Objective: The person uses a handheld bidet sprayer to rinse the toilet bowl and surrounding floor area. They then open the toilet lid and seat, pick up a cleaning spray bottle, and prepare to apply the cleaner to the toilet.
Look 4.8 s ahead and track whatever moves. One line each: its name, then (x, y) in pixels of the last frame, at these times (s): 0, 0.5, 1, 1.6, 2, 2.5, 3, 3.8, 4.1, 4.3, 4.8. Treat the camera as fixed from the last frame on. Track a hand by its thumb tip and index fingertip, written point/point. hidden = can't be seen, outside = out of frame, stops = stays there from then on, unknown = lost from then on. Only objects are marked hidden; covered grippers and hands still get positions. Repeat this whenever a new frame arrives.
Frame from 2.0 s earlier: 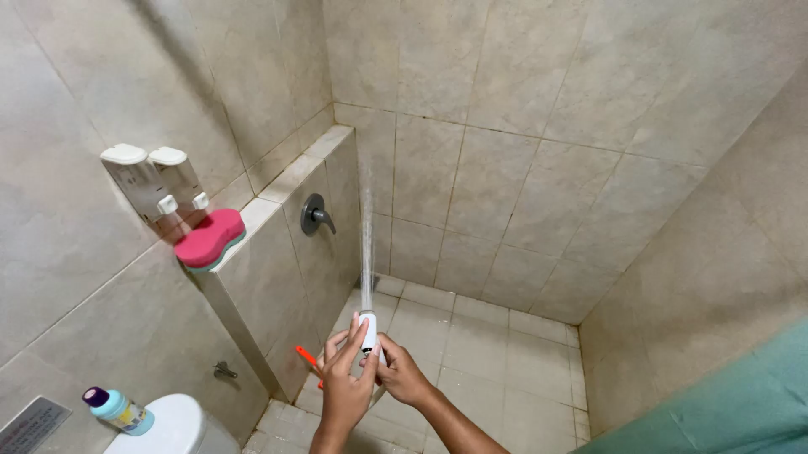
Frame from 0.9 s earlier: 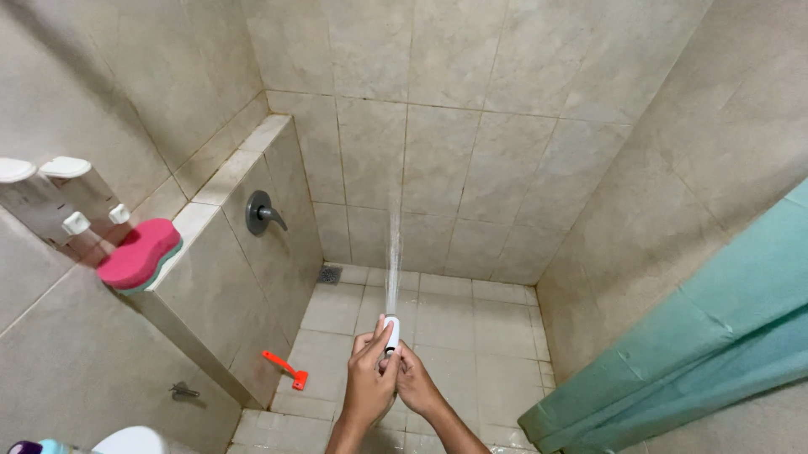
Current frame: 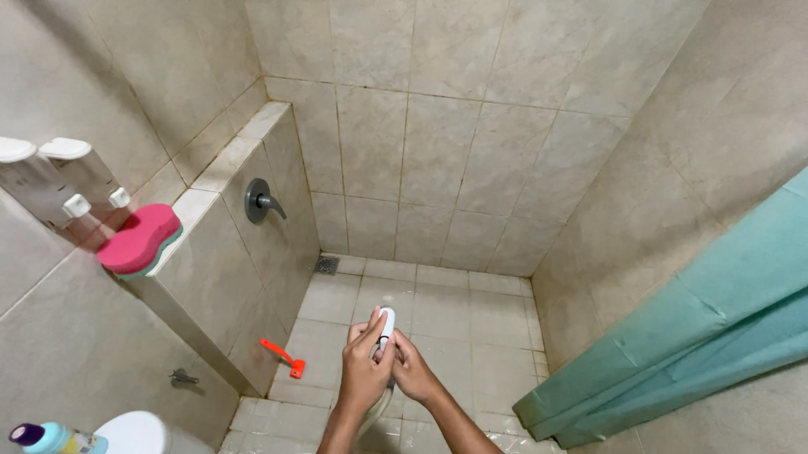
white handheld bidet sprayer: (386, 327) (389, 327) (408, 335) (433, 348) (452, 356) (457, 361) (459, 372) outside outside outside outside
left hand: (391, 338)/(386, 312) (393, 342)/(387, 312) (411, 351)/(407, 321) (435, 367)/(436, 335) (453, 377)/(456, 343) (458, 380)/(462, 349) (460, 393)/(463, 359) outside/(528, 448) outside outside outside/(505, 434)
right hand: (380, 353)/(375, 341) (383, 351)/(378, 338) (400, 360)/(394, 347) (425, 369)/(421, 355) (440, 379)/(437, 369) (448, 381)/(442, 366) (443, 397)/(441, 383) outside outside outside outside/(495, 444)

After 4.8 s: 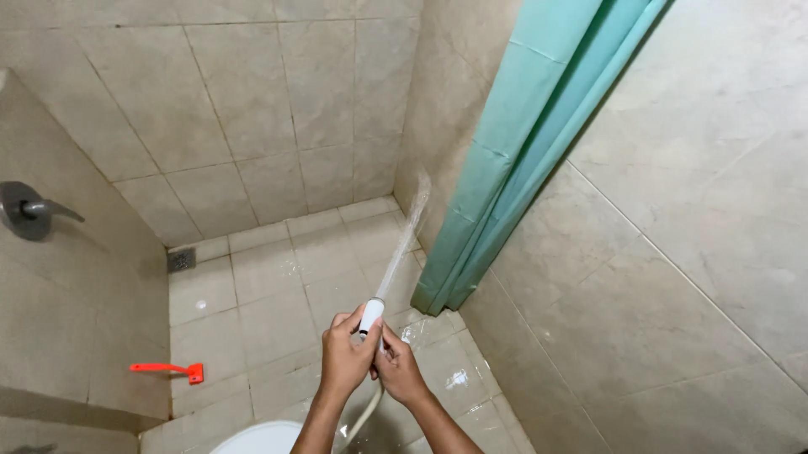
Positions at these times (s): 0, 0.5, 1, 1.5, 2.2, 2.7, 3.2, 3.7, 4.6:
white handheld bidet sprayer: (372, 319) (352, 305) (337, 297) (337, 299) (333, 303) (337, 305) (340, 306) (333, 301) (313, 299)
left hand: (378, 322)/(366, 303) (355, 310)/(347, 289) (339, 299)/(331, 279) (338, 302)/(332, 282) (334, 307)/(329, 287) (336, 310)/(330, 288) (339, 310)/(333, 289) (331, 306)/(326, 284) (313, 305)/(303, 279)
right hand: (370, 344)/(367, 317) (350, 334)/(348, 301) (335, 325)/(335, 291) (335, 328)/(338, 292) (332, 332)/(340, 298) (328, 337)/(338, 298) (331, 332)/(339, 310) (331, 326)/(333, 302) (310, 323)/(317, 292)

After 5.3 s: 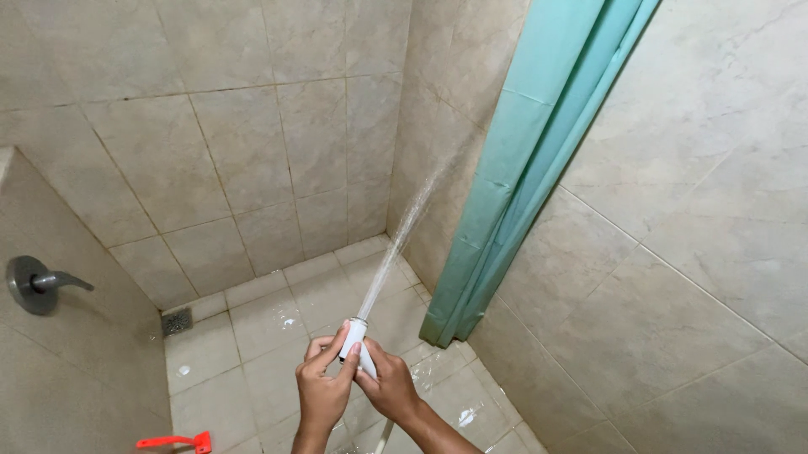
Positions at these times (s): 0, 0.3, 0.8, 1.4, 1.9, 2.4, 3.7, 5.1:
white handheld bidet sprayer: (356, 340) (323, 342) (249, 360) (171, 398) (111, 440) outside (230, 346) (383, 340)
left hand: (356, 347)/(346, 322) (325, 348)/(310, 324) (252, 366)/(229, 345) (178, 404)/(145, 388) (123, 445)/(80, 436) outside (233, 353)/(209, 332) (385, 342)/(380, 323)
right hand: (353, 368)/(357, 341) (324, 371)/(325, 340) (259, 390)/(249, 351) (183, 430)/(168, 393) outside/(108, 430) outside/(98, 445) (237, 376)/(227, 335) (379, 366)/(380, 339)

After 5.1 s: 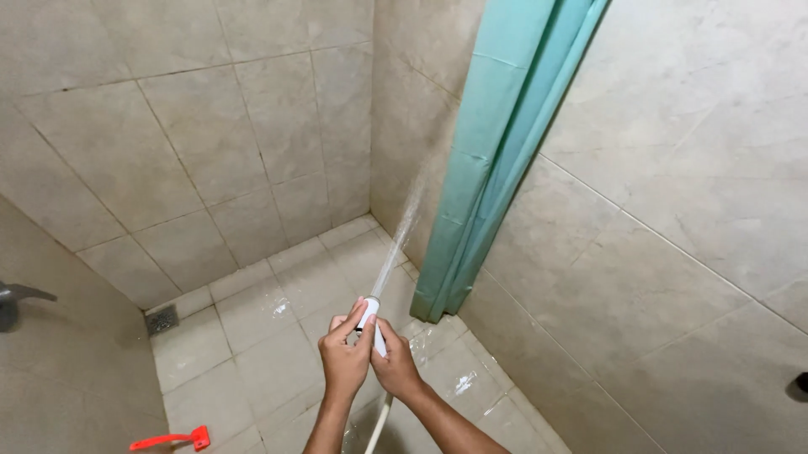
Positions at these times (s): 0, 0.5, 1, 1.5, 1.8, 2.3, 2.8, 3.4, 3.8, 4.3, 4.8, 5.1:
white handheld bidet sprayer: (370, 318) (375, 325) (376, 326) (380, 325) (370, 321) (331, 320) (294, 327) (262, 334) (240, 345) (212, 366) (175, 398) (148, 419)
left hand: (371, 320)/(364, 302) (378, 326)/(370, 309) (378, 326)/(369, 309) (381, 325)/(374, 309) (372, 324)/(365, 306) (330, 321)/(320, 304) (294, 330)/(280, 312) (267, 345)/(246, 320) (247, 367)/(220, 332) (220, 386)/(188, 354) (190, 412)/(144, 392) (167, 435)/(118, 416)
right hand: (368, 343)/(367, 318) (376, 349)/(370, 331) (374, 348)/(371, 332) (376, 347)/(375, 331) (367, 344)/(365, 324) (331, 345)/(327, 323) (299, 352)/(293, 333) (263, 357)/(256, 339) (241, 370)/(236, 347) (215, 390)/(205, 369) (183, 419)/(172, 401) (159, 445)/(144, 424)

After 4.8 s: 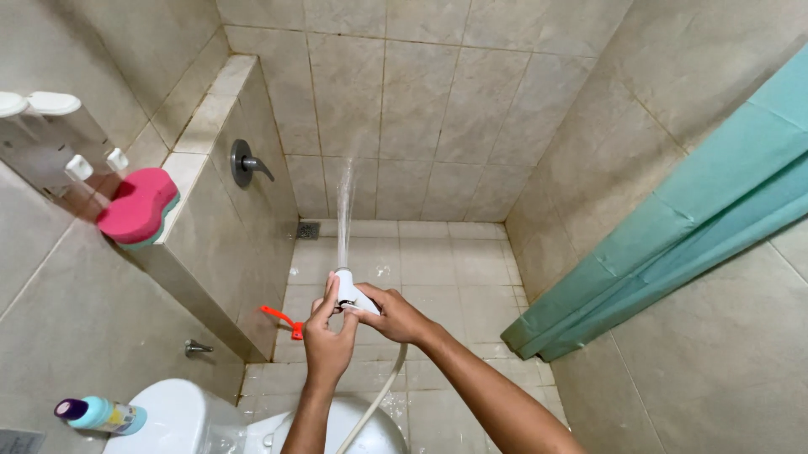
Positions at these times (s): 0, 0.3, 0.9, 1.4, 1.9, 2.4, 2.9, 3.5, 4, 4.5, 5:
white handheld bidet sprayer: (350, 293) (328, 297) (289, 314) (277, 324) (284, 320) (287, 317) (293, 316) (291, 319) (282, 325) (258, 336) (237, 350)
left hand: (354, 310)/(334, 276) (334, 317)/(313, 283) (298, 331)/(272, 300) (286, 339)/(256, 310) (290, 337)/(264, 307) (293, 334)/(269, 305) (297, 333)/(275, 304) (294, 336)/(272, 307) (290, 341)/(261, 313) (268, 353)/(238, 325) (251, 368)/(216, 341)
right hand: (350, 313)/(344, 294) (330, 321)/(323, 300) (293, 337)/(283, 316) (283, 347)/(271, 325) (289, 343)/(277, 322) (290, 339)/(280, 320) (298, 339)/(288, 320) (295, 343)/(286, 324) (285, 349)/(277, 330) (263, 360)/(253, 342) (247, 375)/(231, 351)

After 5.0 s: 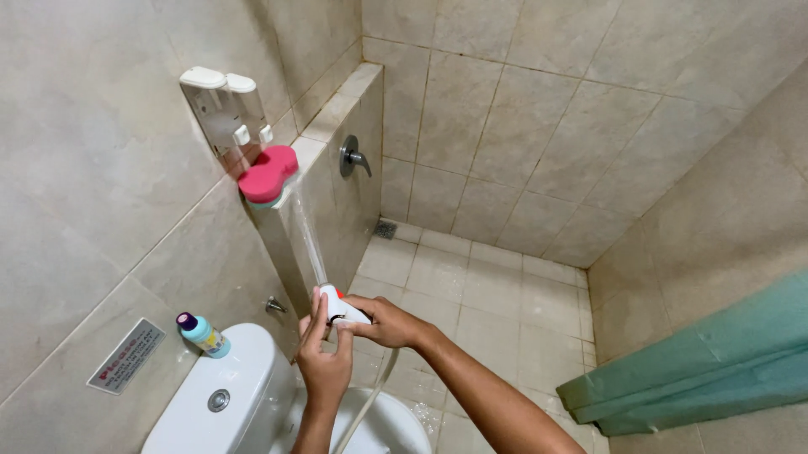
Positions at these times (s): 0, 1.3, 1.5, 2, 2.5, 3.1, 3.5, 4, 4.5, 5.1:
white handheld bidet sprayer: (337, 305) (311, 310) (316, 307) (328, 299) (337, 295) (323, 300) (307, 307) (301, 313) (310, 307) (326, 299)
left hand: (344, 324)/(324, 292) (318, 326)/(295, 296) (325, 323)/(301, 293) (337, 316)/(315, 284) (345, 314)/(325, 281) (330, 318)/(309, 287) (316, 325)/(290, 293) (310, 329)/(284, 300) (318, 324)/(296, 295) (334, 316)/(314, 285)
right hand: (340, 329)/(330, 306) (314, 331)/(307, 316) (321, 329)/(313, 313) (332, 321)/(322, 298) (339, 317)/(332, 300) (326, 323)/(317, 304) (311, 330)/(302, 312) (307, 335)/(300, 319) (314, 329)/(307, 315) (329, 321)/(321, 302)

